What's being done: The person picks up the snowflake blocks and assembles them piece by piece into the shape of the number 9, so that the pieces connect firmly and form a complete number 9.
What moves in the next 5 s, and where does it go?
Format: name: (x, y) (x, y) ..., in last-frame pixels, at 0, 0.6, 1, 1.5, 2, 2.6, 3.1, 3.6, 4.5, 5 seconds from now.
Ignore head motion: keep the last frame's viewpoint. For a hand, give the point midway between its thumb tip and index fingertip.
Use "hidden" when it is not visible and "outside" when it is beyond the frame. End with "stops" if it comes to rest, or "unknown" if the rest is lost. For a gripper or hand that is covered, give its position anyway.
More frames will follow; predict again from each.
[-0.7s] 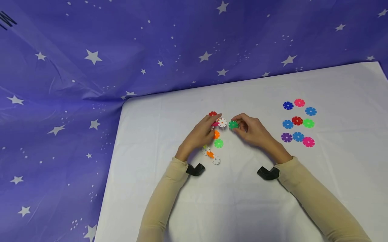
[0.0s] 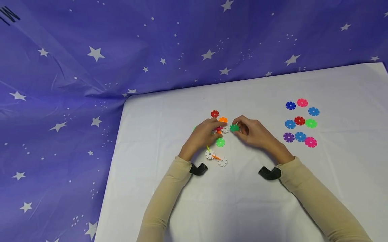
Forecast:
chain of linked snowflake blocks: (209, 149) (208, 148) (210, 149) (210, 148) (208, 148) (207, 148) (198, 145) (193, 144) (200, 147) (200, 147)
dark green snowflake block: (235, 128) (234, 129) (234, 127) (234, 126) (233, 127) (231, 128) (222, 127) (213, 124) (219, 126) (220, 126)
light green snowflake block: (220, 143) (220, 143) (220, 143) (220, 143) (220, 143) (220, 143) (220, 143) (220, 145) (227, 128) (228, 127)
left hand: (224, 131) (225, 128) (225, 127) (224, 127) (225, 128) (225, 128) (216, 126) (210, 125) (217, 128) (218, 128)
right hand: (233, 129) (233, 130) (234, 128) (233, 128) (233, 129) (231, 130) (227, 132) (220, 147) (227, 128) (227, 127)

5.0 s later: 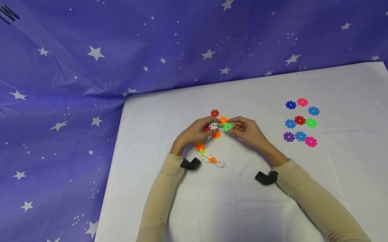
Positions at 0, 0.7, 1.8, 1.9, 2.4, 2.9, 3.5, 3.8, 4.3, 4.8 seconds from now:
chain of linked snowflake blocks: (200, 147) (203, 149) (199, 151) (198, 152) (198, 152) (198, 153) (200, 153) (200, 153) (202, 154) (204, 155)
dark green snowflake block: (220, 126) hidden hidden hidden hidden (213, 132) stops
light green snowflake block: (228, 126) (228, 128) (220, 130) (218, 130) (216, 129) (221, 131) stops
orange snowflake block: (223, 120) (223, 120) (223, 120) (223, 120) (224, 122) (232, 129) (231, 132) stops

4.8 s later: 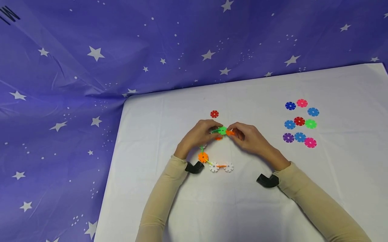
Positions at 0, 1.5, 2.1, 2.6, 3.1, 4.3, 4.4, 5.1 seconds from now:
chain of linked snowflake blocks: (203, 156) (193, 156) (200, 158) (200, 158) (201, 159) (203, 160) (203, 160) (194, 172)
dark green snowflake block: (215, 131) hidden (206, 130) (206, 131) (207, 130) hidden hidden (194, 152)
light green snowflake block: (222, 130) (203, 129) (213, 128) (212, 129) (213, 129) (214, 126) (212, 126) (200, 147)
orange snowflake block: (230, 133) (210, 130) (220, 129) (220, 129) (220, 130) hidden hidden (205, 148)
orange snowflake block: (218, 138) (218, 137) (228, 131) (228, 129) (227, 130) (227, 130) (226, 130) (211, 148)
left hand: (221, 132) (204, 130) (216, 130) (215, 130) (216, 131) (219, 128) (217, 129) (201, 149)
right hand: (229, 134) (217, 138) (227, 131) (227, 130) (227, 131) (226, 131) (225, 131) (218, 128)

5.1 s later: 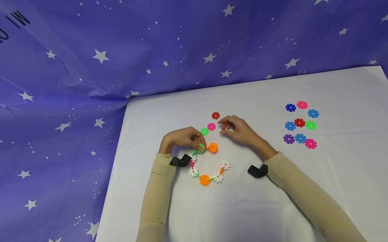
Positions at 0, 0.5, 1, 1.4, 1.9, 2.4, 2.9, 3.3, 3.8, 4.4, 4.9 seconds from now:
chain of linked snowflake blocks: (195, 173) (194, 177) (194, 180) (194, 173) (191, 164) (191, 164) (191, 165) (196, 165) (197, 165) stops
light green snowflake block: (201, 147) (199, 152) (193, 153) (191, 146) (190, 134) (193, 136) (192, 136) (194, 135) (192, 134) (188, 134) hidden
orange snowflake block: (207, 149) (204, 152) (199, 151) (197, 143) (195, 133) (198, 135) (198, 134) (198, 134) (196, 133) hidden hidden
orange snowflake block: (213, 148) (210, 151) (204, 149) (201, 140) (201, 131) (204, 134) (204, 133) (204, 132) (202, 131) (196, 129) (197, 130)
light green snowflake block: (204, 132) (204, 132) (204, 132) (205, 131) (214, 126) (212, 131) (211, 132) (211, 133) (209, 131) (203, 129) (205, 129)
left hand: (202, 150) (200, 153) (194, 155) (195, 145) (200, 132) (204, 135) (203, 134) (204, 133) (202, 132) (197, 130) (202, 130)
right hand: (219, 129) (208, 127) (204, 130) (204, 131) (213, 126) (212, 131) (210, 133) (210, 134) (210, 133) (210, 129) (212, 130)

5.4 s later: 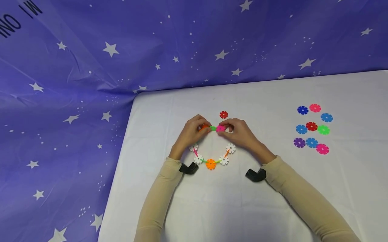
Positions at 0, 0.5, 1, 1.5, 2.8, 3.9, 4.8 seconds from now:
chain of linked snowflake blocks: (204, 162) (205, 162) (206, 163) (206, 162) (207, 160) (211, 163) (222, 164)
red snowflake block: (224, 115) (224, 115) (224, 115) (225, 115) (226, 129) (225, 128) (222, 126)
left hand: (210, 128) (212, 127) (212, 131) (209, 128) (218, 127) stops
right hand: (218, 129) (219, 130) (222, 118) (223, 116) (224, 130) (224, 129) (231, 129)

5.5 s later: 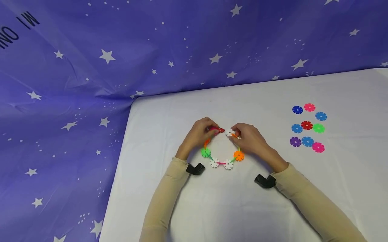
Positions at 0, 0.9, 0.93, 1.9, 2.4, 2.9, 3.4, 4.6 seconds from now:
chain of linked snowflake blocks: (229, 163) (230, 164) (230, 164) (232, 165) (231, 164) (224, 161) (221, 162) (215, 157)
light green snowflake block: (206, 153) (207, 154) (207, 154) (209, 155) (210, 152) (213, 143) (218, 132) (225, 132)
orange snowflake block: (207, 143) (207, 145) (207, 145) (209, 145) (210, 144) (216, 138) (223, 132) (230, 131)
orange snowflake block: hidden hidden hidden hidden (210, 136) (220, 131) (230, 132) (236, 133)
light green snowflake block: hidden hidden hidden hidden (214, 134) (226, 129) (236, 135) (240, 138)
pink snowflake block: (213, 128) (215, 130) (215, 130) (218, 133) (220, 131) (233, 129) (242, 138) (243, 144)
red snowflake block: (221, 130) (222, 132) (222, 132) (224, 133) (227, 131) (238, 133) (245, 144) (242, 151)
dark blue snowflake block: (297, 110) (297, 110) (297, 110) (297, 110) (297, 110) (297, 110) (298, 109) (252, 129)
left hand: (218, 130) (219, 132) (219, 133) (219, 135) (215, 135) (220, 131) (230, 132) (237, 134)
right hand: (231, 135) (228, 135) (228, 135) (229, 135) (232, 135) (247, 138) (296, 110) (253, 129)

